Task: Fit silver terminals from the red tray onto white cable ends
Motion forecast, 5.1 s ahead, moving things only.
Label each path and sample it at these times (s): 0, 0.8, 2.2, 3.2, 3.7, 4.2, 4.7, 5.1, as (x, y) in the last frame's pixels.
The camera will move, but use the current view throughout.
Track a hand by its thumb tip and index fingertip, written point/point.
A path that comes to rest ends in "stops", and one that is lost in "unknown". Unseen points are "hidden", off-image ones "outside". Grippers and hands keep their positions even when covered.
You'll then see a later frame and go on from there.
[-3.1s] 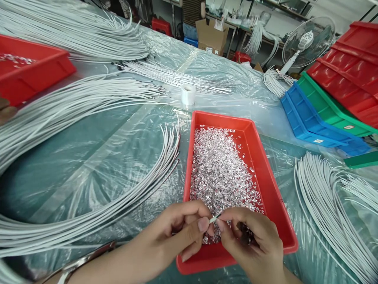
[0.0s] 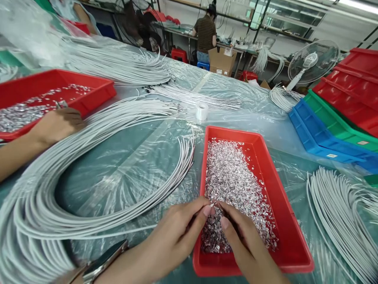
small dark snips: (228, 218) (220, 217) (221, 226) (241, 240) (236, 247) (235, 241) stops
white cable: (100, 236) (112, 228) (121, 225) (123, 227) (121, 231) (125, 230) stops
left hand: (210, 211)/(210, 224) (211, 216)/(210, 231) (206, 225)/(207, 240) (206, 230)/(209, 244) (207, 236)/(208, 250) (210, 238)/(209, 255) (208, 246)/(215, 261) (207, 247)/(215, 261)
right hand: (223, 220)/(215, 202) (217, 221)/(209, 198) (215, 233)/(211, 207) (224, 233)/(218, 229) (225, 247)/(219, 246) (225, 246)/(216, 247) (223, 250)/(220, 254) (225, 248)/(219, 252)

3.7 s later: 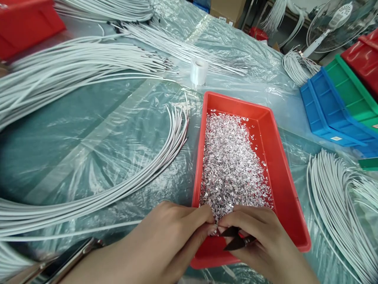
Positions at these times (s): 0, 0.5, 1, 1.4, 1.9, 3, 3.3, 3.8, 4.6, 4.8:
small dark snips: (239, 238) (238, 233) (239, 235) (242, 234) (240, 239) (234, 242) (238, 237) (238, 235) (237, 226) (236, 224)
white cable: (80, 232) (85, 232) (85, 234) (84, 235) (86, 235) (85, 235) (90, 233) (93, 233) (92, 236) (94, 239)
left hand: (205, 227)/(206, 243) (209, 231)/(208, 248) (207, 240)/(215, 255) (206, 242)/(215, 257) (200, 248)/(216, 263) (205, 248)/(211, 258) (206, 251)/(219, 265) (208, 247)/(204, 264) (202, 237)/(213, 245) (205, 233)/(215, 239)
right hand: (225, 236)/(220, 238) (226, 236)/(216, 241) (224, 242)/(221, 249) (227, 241)/(219, 247) (225, 249)/(222, 250) (224, 255)/(219, 247) (221, 249)/(219, 250) (219, 245)/(218, 250) (222, 233)/(224, 246) (223, 229)/(225, 243)

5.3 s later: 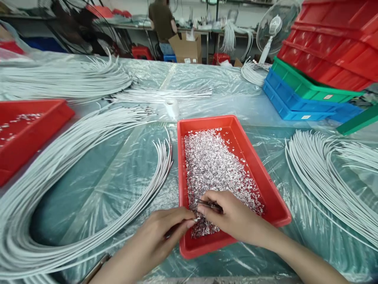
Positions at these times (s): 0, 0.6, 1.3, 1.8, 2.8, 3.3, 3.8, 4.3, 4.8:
small dark snips: (211, 207) (225, 213) outside outside outside outside outside stops
white cable: (97, 254) outside outside outside outside outside outside outside outside
left hand: (192, 221)/(197, 225) (175, 250)/(185, 251) outside outside outside outside outside outside outside
right hand: (200, 209)/(205, 217) (206, 220)/(198, 213) outside outside outside outside outside outside outside

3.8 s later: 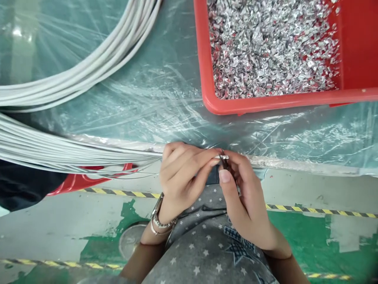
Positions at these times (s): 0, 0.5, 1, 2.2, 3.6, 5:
small dark snips: (229, 170) (228, 169) (229, 171) hidden outside hidden

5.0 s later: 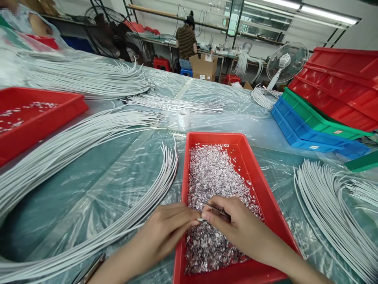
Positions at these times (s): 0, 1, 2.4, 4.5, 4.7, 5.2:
small dark snips: (220, 211) (217, 212) (217, 214) (229, 207) (230, 206) (226, 205)
white cable: (106, 244) (70, 265) (75, 264) hidden hidden hidden
white cable: hidden hidden hidden hidden (68, 266) (61, 275)
left hand: (195, 221)/(204, 222) (196, 208)/(197, 227) (198, 213)/(202, 224) unknown
right hand: (204, 211)/(209, 224) (203, 211)/(198, 210) (200, 216)/(202, 230) (211, 199)/(230, 215) (213, 198)/(230, 215) (210, 200)/(228, 216)

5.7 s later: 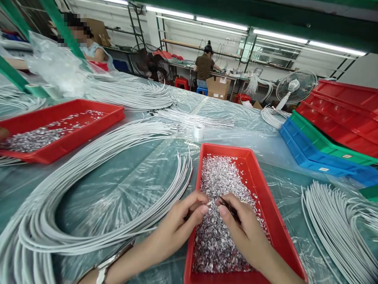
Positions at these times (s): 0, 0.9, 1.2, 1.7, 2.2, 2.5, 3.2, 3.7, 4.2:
small dark snips: (230, 209) (223, 216) (224, 218) (226, 218) (227, 217) (233, 210) (228, 230) (227, 230) (228, 224)
white cable: (112, 242) (118, 233) (120, 232) (125, 229) (127, 228) (128, 229) (126, 232) (123, 235) (129, 233)
left hand: (207, 206)/(208, 211) (208, 210)/(203, 234) (207, 211)/(202, 235) (208, 219)/(198, 236) (205, 213)/(200, 237) (205, 210)/(201, 233) (210, 217)/(205, 239) (211, 223)/(207, 245) (213, 234)/(206, 254)
right hand: (219, 207)/(216, 211) (213, 220)/(209, 216) (213, 220)/(206, 224) (213, 222)/(203, 214) (211, 218)/(206, 219) (213, 216)/(213, 208) (230, 222)/(211, 219) (224, 231)/(213, 229) (218, 232)/(221, 237)

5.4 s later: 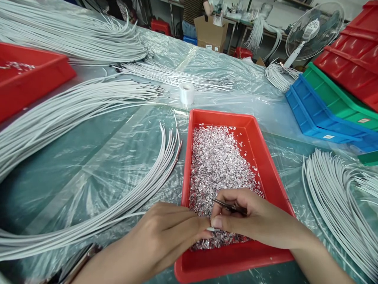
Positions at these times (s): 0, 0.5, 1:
white cable: (94, 231) (68, 248) (71, 247)
left hand: (204, 233)/(207, 236) (200, 205)/(202, 233) (198, 204)/(199, 233)
right hand: (209, 228)/(215, 228) (207, 213)/(205, 214) (208, 209)/(207, 218)

